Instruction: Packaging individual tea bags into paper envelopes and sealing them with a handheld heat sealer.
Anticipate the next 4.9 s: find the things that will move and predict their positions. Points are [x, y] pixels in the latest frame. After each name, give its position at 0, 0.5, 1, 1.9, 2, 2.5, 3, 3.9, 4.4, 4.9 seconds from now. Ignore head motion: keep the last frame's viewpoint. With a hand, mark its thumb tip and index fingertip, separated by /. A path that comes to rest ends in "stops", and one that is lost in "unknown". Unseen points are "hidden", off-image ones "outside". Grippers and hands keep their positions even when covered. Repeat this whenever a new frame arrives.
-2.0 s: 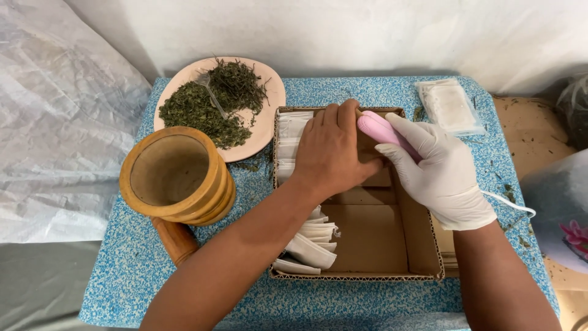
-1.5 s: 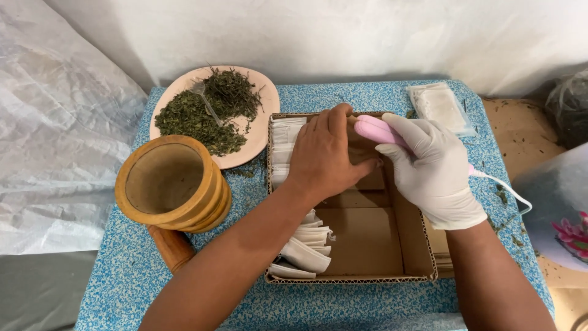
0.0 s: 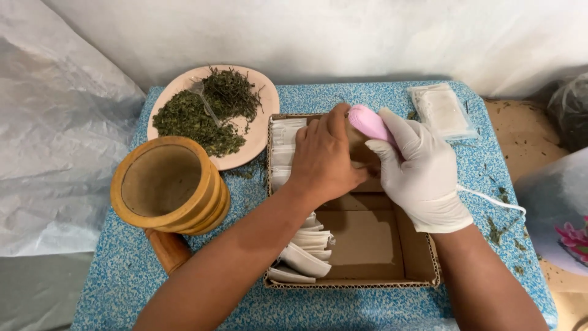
left hand: [367, 174]/[346, 108] [367, 162]/[349, 110] [371, 167]/[346, 110] [371, 173]/[349, 112] [371, 173]/[349, 112] [370, 173]/[349, 111] [373, 172]/[349, 112] stops
right hand: [376, 139]/[382, 113] [371, 145]/[379, 114] [372, 145]/[376, 119] [368, 139]/[365, 129] [368, 139]/[365, 131] [371, 138]/[368, 135] [372, 139]/[368, 136] [374, 140]/[367, 138] [372, 142]/[367, 138] [370, 141]/[364, 132]

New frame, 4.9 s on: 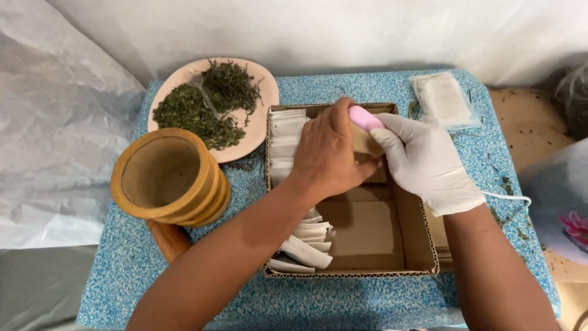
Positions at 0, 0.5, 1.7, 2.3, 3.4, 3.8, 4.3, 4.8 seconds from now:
right hand: [368, 130]/[362, 122] [370, 133]/[364, 125] [365, 132]/[359, 120] [368, 133]/[361, 123] [375, 130]/[367, 136] [375, 131]/[366, 135] [375, 132]/[360, 121] [376, 133]/[362, 123]

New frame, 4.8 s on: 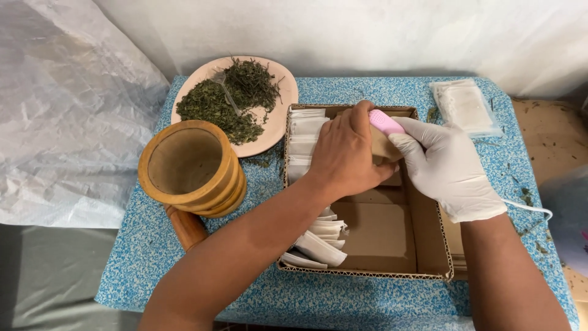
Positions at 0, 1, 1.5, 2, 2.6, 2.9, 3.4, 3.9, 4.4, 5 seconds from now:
left hand: [396, 166]/[372, 107] [396, 168]/[371, 109] [397, 168]/[372, 111] [399, 167]/[371, 108] [397, 167]/[371, 106] [393, 165]/[373, 105] [386, 166]/[368, 103] [385, 167]/[370, 107] [384, 166]/[364, 101] [384, 162]/[363, 105]
right hand: [396, 134]/[382, 124] [393, 133]/[380, 119] [393, 132]/[378, 119] [396, 133]/[381, 113] [394, 130]/[381, 111] [397, 130]/[384, 111] [396, 134]/[387, 115] [396, 137]/[389, 119] [389, 139]/[387, 114] [389, 137]/[385, 113]

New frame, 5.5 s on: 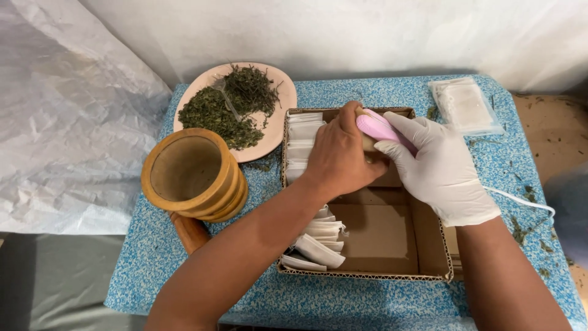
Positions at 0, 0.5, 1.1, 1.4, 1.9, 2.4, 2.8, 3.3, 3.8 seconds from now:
pink handheld heat sealer: [382, 130] [382, 126] [383, 123] [382, 124] [380, 126] [383, 127] [404, 122] [452, 165] [457, 164]
left hand: [384, 164]/[358, 103] [382, 163]/[359, 105] [388, 163]/[362, 105] [388, 165]/[362, 107] [393, 167]/[361, 104] [396, 167]/[367, 105] [389, 161]/[360, 104] [394, 174]/[363, 103] [396, 178]/[366, 102]
right hand: [384, 142]/[381, 117] [371, 140]/[380, 118] [378, 133]/[381, 131] [381, 134]/[382, 140] [384, 130]/[386, 148] [388, 134]/[373, 117] [405, 132]/[399, 119] [433, 146]/[441, 128] [428, 135]/[458, 174]

